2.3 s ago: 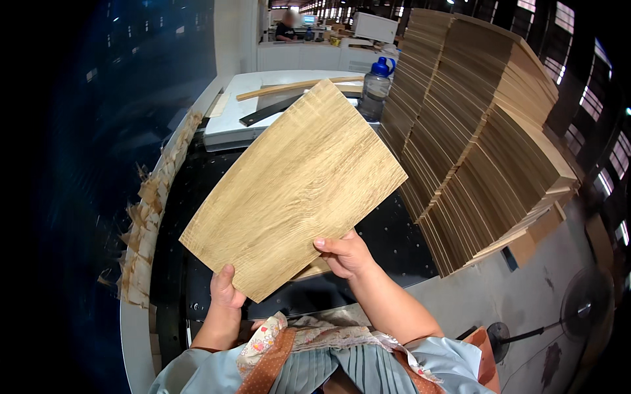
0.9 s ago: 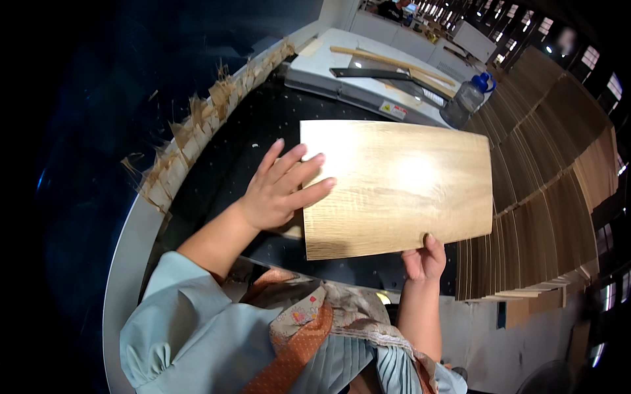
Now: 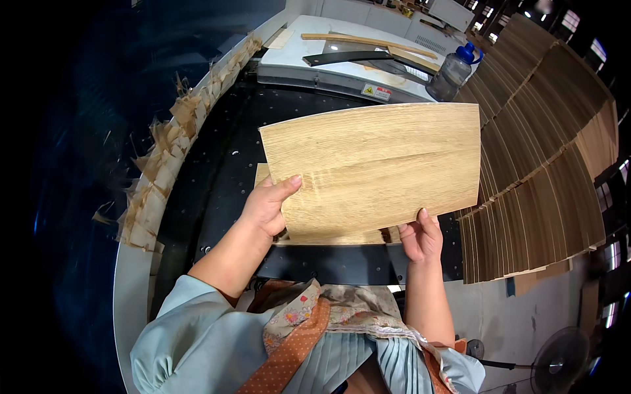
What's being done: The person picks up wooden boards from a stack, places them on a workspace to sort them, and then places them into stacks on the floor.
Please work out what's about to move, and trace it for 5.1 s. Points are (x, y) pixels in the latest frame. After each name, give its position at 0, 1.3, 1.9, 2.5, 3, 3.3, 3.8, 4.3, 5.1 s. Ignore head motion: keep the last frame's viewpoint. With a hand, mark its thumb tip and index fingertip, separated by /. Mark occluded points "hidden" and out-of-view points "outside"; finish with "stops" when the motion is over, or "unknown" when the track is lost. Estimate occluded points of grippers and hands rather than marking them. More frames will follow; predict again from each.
light wood-grain board: (375, 169) (308, 115) hidden hidden (287, 102) (284, 101) hidden hidden hidden
light wood-grain board with drilled holes: (320, 234) (320, 234) (320, 234) (320, 234) (320, 234) (323, 205) (335, 242) (358, 263) (427, 332)
left hand: (299, 179)/(304, 164) (289, 138)/(307, 126) unknown
right hand: (424, 210)/(419, 191) (343, 160)/(333, 154) (433, 266)/(443, 259) (431, 266)/(442, 257) (423, 263)/(436, 253) (422, 258)/(436, 250) (422, 292)/(415, 293) (422, 324)/(423, 301) outside

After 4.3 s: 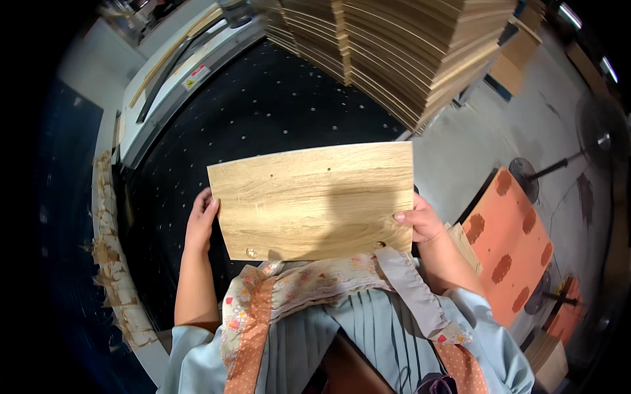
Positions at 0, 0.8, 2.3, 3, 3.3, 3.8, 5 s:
light wood-grain board with drilled holes: (314, 203) (459, 208) (443, 289) stops
left hand: (217, 199)/(214, 189) (484, 168)/(488, 149) (233, 174)/(230, 169) (333, 214)/(341, 208) (343, 218)/(347, 209) (341, 218)/(343, 210) (325, 204)/(331, 205)
right hand: (398, 216)/(379, 191) (517, 308)/(520, 295) (400, 283)/(397, 282) (389, 300)/(389, 299) (393, 295)/(397, 295) (397, 290)/(398, 290) (407, 281)/(410, 277)

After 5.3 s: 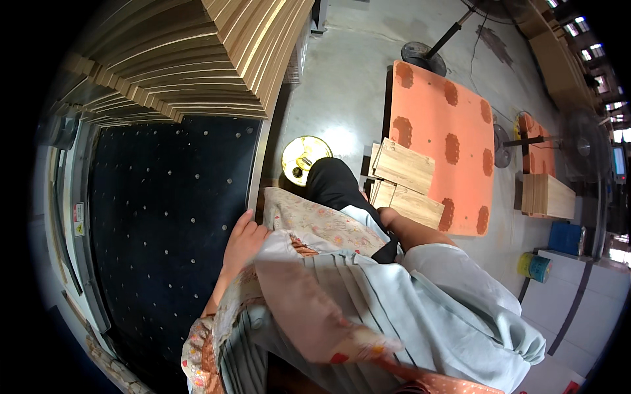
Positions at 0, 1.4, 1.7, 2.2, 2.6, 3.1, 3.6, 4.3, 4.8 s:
left hand: (257, 232)/(259, 232) (252, 245)/(257, 236) (214, 247)/(225, 230) (178, 245)/(177, 235) (179, 247)/(184, 230) (173, 247)/(177, 233) (175, 244)/(179, 229) (175, 244)/(178, 229) (170, 326)/(156, 281)
right hand: (371, 222)/(373, 216) (276, 157)/(292, 161) (232, 184)/(211, 167) (250, 189)/(232, 170) (229, 181)/(218, 170) unknown

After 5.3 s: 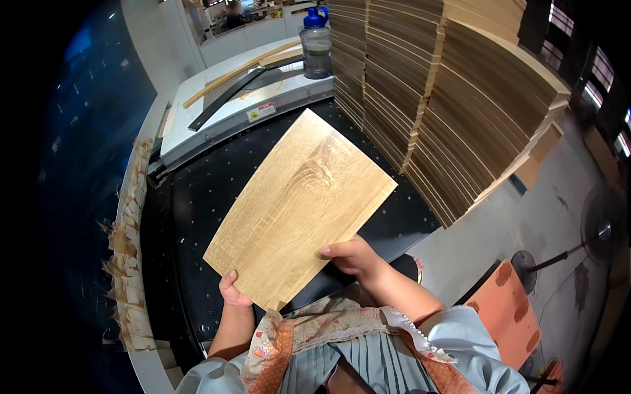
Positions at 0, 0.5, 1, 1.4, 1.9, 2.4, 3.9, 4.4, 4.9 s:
light wood-grain board: hidden hidden hidden (251, 142) (251, 142) (251, 142) (225, 175) (275, 258) (295, 257)
light wood-grain board: (298, 209) (304, 208) (313, 226) (322, 246) (276, 196) (284, 194) (253, 162) (232, 189) (186, 179)
left hand: (234, 273)/(244, 248) (227, 270)/(242, 245) (221, 259)/(211, 245) (264, 286)/(265, 270) (229, 236)/(221, 218) (217, 239)/(222, 226) (252, 200)/(238, 189) (273, 305)/(259, 289) (263, 211)/(246, 184)
right hand: (326, 250)/(311, 223) (324, 260)/(312, 232) (337, 256)/(329, 237) (345, 253)/(337, 244) (331, 259)/(322, 243) (325, 230)/(312, 221) (335, 190)/(328, 168) (299, 195)/(292, 184) (253, 190)/(248, 199)

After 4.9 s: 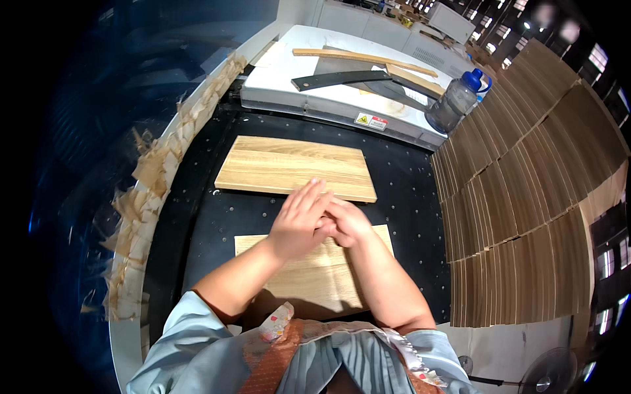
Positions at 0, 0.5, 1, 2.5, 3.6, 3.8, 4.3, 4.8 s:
light wood-grain board: (314, 276) (314, 276) (314, 276) (316, 264) (412, 313) (429, 364) outside outside
light wood-grain board: (296, 167) (284, 140) (271, 128) (226, 128) hidden hidden hidden hidden
left hand: (328, 229)/(329, 194) (330, 189)/(333, 163) (298, 163)/(300, 139) (296, 249)/(291, 224) (342, 286)/(325, 266) (411, 345)/(421, 320) outside (336, 284)/(337, 277)
right hand: (328, 200)/(315, 203) (416, 310)/(423, 300) (414, 311)/(422, 301) (408, 306)/(415, 298) (445, 368)/(447, 341) outside/(492, 371) outside outside

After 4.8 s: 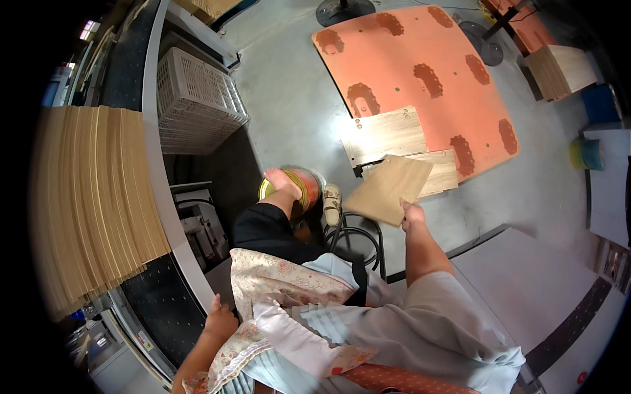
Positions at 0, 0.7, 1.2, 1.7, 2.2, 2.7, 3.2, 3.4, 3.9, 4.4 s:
light wood-grain board: (390, 189) (382, 138) (382, 138) (382, 138) (382, 138) (382, 138) hidden hidden hidden hidden
light wood-grain board: hidden hidden hidden hidden hidden hidden (109, 370) (120, 365) (124, 357) (167, 339)
left hand: (233, 323)/(229, 320) (227, 331)/(225, 332) (251, 316)/(251, 315) (240, 329)/(227, 321) (234, 326)/(222, 320) (231, 324)/(220, 316) outside/(148, 379) outside/(167, 387) outside/(183, 380) (220, 390)/(208, 370)
right hand: (400, 201)/(402, 198) (369, 189)/(370, 188) (320, 209)/(320, 199) unknown

